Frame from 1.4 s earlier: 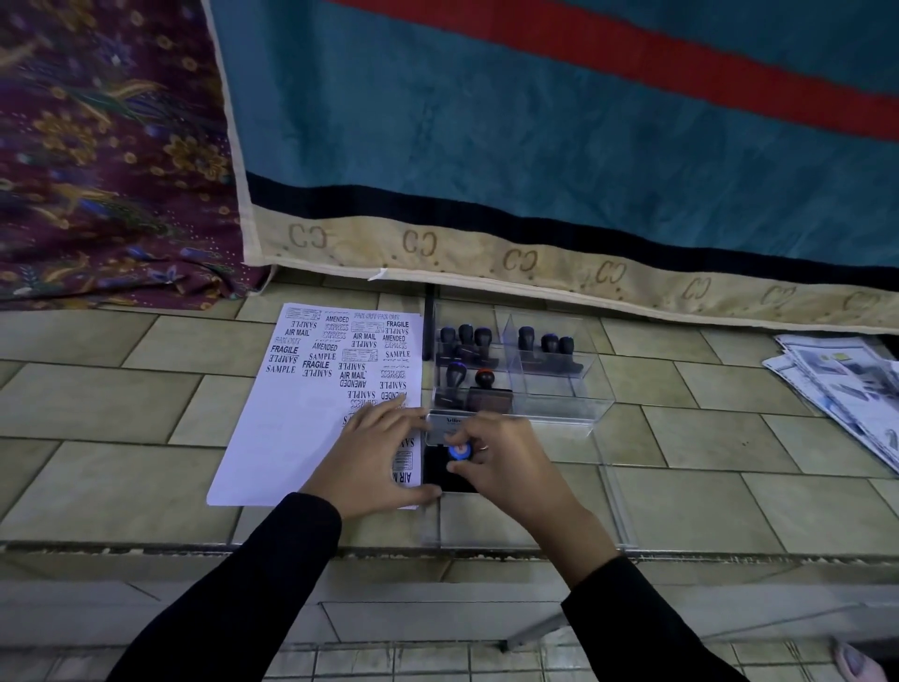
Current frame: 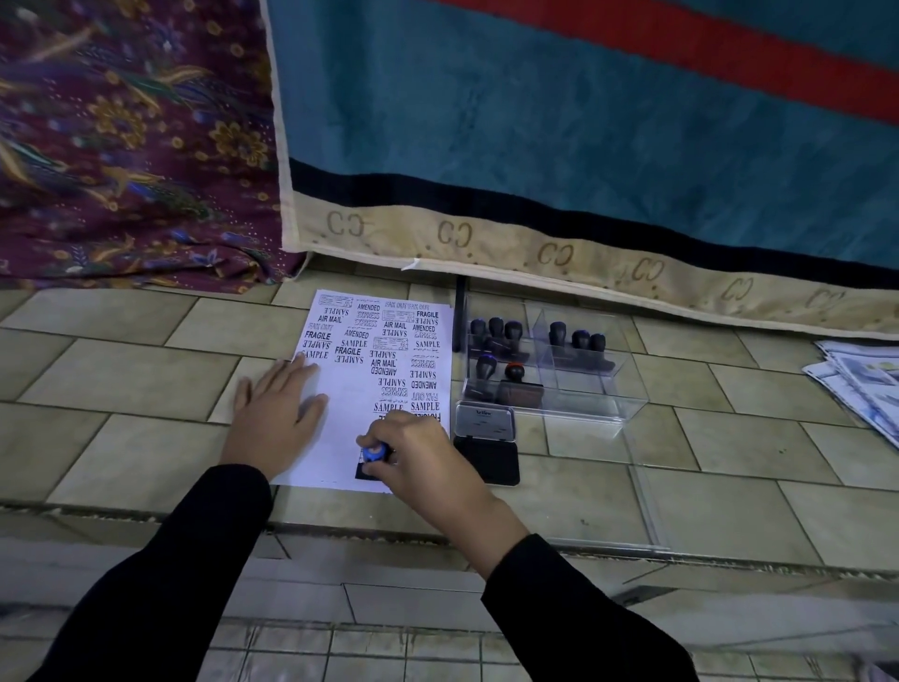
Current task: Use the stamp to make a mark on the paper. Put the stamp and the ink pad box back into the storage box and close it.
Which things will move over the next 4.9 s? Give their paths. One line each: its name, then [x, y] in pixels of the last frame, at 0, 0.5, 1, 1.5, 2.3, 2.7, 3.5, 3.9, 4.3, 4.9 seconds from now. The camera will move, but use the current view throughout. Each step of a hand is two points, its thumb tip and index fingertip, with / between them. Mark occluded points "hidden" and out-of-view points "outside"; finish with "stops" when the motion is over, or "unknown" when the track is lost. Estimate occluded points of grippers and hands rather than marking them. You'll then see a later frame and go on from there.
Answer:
blue-topped rubber stamp: [374, 458] [373, 464] [507, 329] [496, 348] stops
Artline ink pad box: [485, 453] [485, 453] [485, 453] [485, 453] [486, 451] [488, 451] [487, 460] [483, 461] [586, 354] [584, 383]
left hand: [318, 394]/[313, 362] [318, 394]/[313, 363] [318, 394]/[317, 363] [321, 396]/[326, 373] [480, 492]/[458, 381] [483, 489]/[466, 387] [482, 469]/[484, 435] [455, 425]/[456, 399] [446, 412]/[445, 392] [445, 413]/[445, 393]
right hand: [372, 459]/[367, 447] [374, 467]/[368, 460] [495, 333]/[511, 320] [496, 352]/[501, 342] [519, 406]/[519, 409] [516, 421]/[512, 404] [515, 478]/[508, 465] [481, 481]/[473, 430] [576, 377]/[582, 332] [590, 398]/[582, 379]

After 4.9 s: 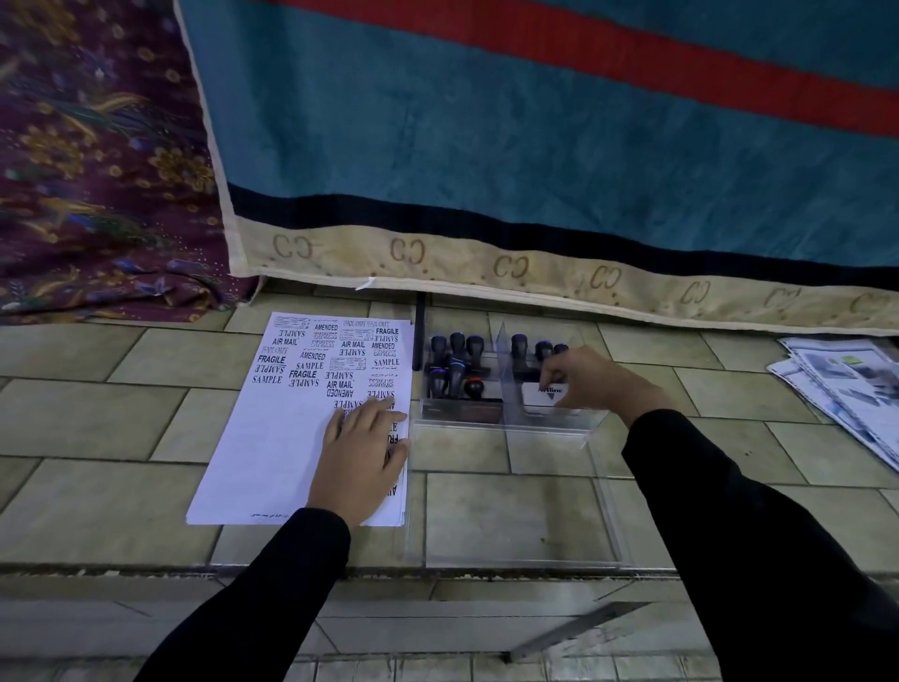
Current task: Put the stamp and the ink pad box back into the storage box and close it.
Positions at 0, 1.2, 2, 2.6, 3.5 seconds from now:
clear plastic storage box lid: [513, 519] [514, 517] [508, 356] stops
left hand: [403, 435]/[403, 415] [406, 472]/[387, 484] [418, 359]/[421, 348] stops
right hand: [552, 411]/[544, 391] [621, 493]/[626, 507] [593, 366]/[588, 360] [590, 363]/[589, 356] [594, 358]/[593, 369]

